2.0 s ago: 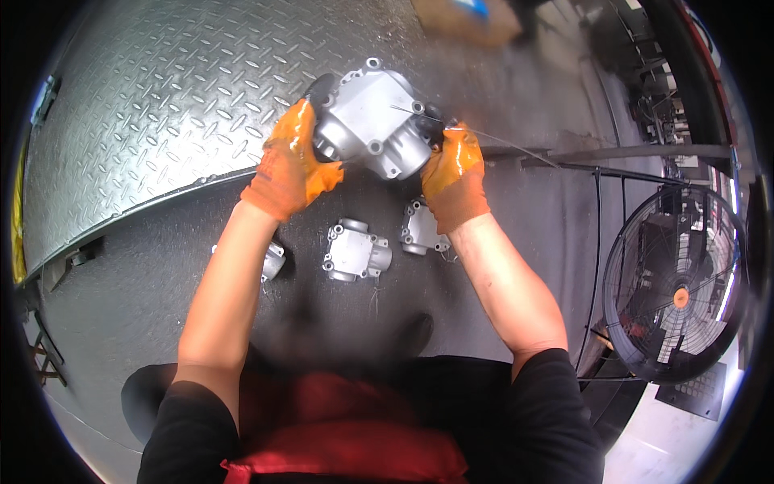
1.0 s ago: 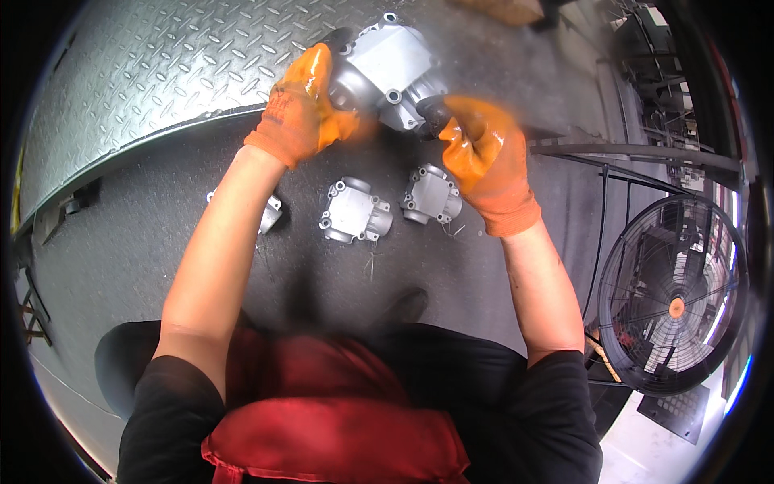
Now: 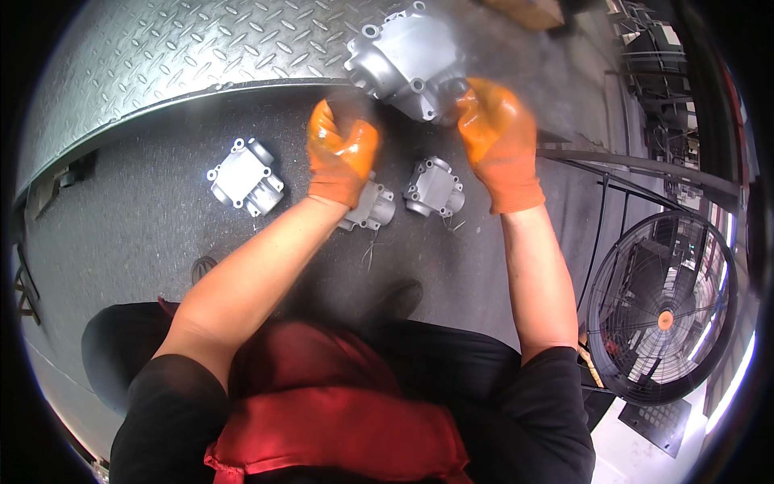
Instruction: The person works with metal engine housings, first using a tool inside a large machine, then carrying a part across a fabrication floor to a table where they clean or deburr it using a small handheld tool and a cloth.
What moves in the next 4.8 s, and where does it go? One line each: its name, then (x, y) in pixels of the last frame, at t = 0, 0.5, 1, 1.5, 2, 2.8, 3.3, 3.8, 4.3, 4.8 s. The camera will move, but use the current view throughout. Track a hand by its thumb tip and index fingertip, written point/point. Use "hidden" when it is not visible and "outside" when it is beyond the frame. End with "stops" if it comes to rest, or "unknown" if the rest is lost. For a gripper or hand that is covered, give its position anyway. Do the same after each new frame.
thin metal wire: hidden (478, 96) (446, 117) (443, 119) (434, 124) (431, 116) (423, 126) (416, 129) (451, 134) (466, 143)
left hand: (373, 111)/(363, 94) (426, 129)/(439, 121) (427, 125)/(427, 115) (423, 118)/(435, 111) (420, 122)/(427, 110) (407, 127)/(404, 112) (404, 137)/(406, 118) (398, 150)/(409, 145) (446, 139)/(458, 142) (448, 132)/(456, 134)
right hand: (469, 107)/(466, 89) (476, 103)/(466, 97) (474, 110)/(467, 92) (461, 106)/(457, 91) (470, 103)/(457, 91) (493, 92)/(481, 79) (502, 92)/(501, 76) (476, 97)/(474, 76) (444, 174)/(451, 162) (481, 170)/(495, 148)

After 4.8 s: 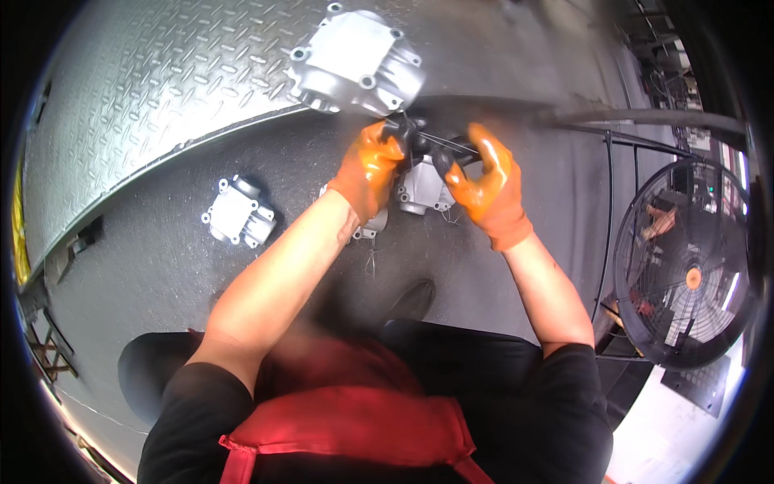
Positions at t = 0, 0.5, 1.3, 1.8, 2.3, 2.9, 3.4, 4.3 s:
thin metal wire: (433, 138) (433, 139) (421, 131) (417, 128) (423, 135) (422, 130) (423, 128) (426, 133)
left hand: (412, 131)/(422, 130) (417, 121)/(427, 119) (402, 117)/(407, 118) (405, 120)/(408, 118) (404, 117)/(409, 115) (406, 110)/(417, 120) (408, 114)/(418, 115) (404, 154)/(411, 127)
right hand: (454, 163)/(467, 136) (449, 145)/(451, 143) (434, 114)/(428, 122) (427, 133)/(427, 120) (438, 139)/(435, 118) (448, 146)/(452, 122) (437, 145)/(444, 120) (445, 144)/(439, 127)

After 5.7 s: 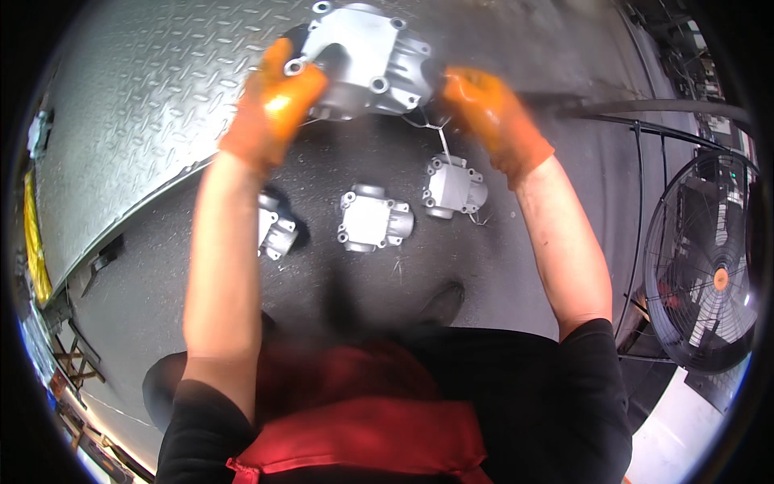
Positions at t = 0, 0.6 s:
silver cast metal housing: (360, 63) (371, 215)
thin metal wire: (440, 131) (418, 260)
left hand: (310, 59)/(302, 34) (358, 230)/(345, 201)
right hand: (453, 90)/(443, 82) (414, 230)/(418, 219)

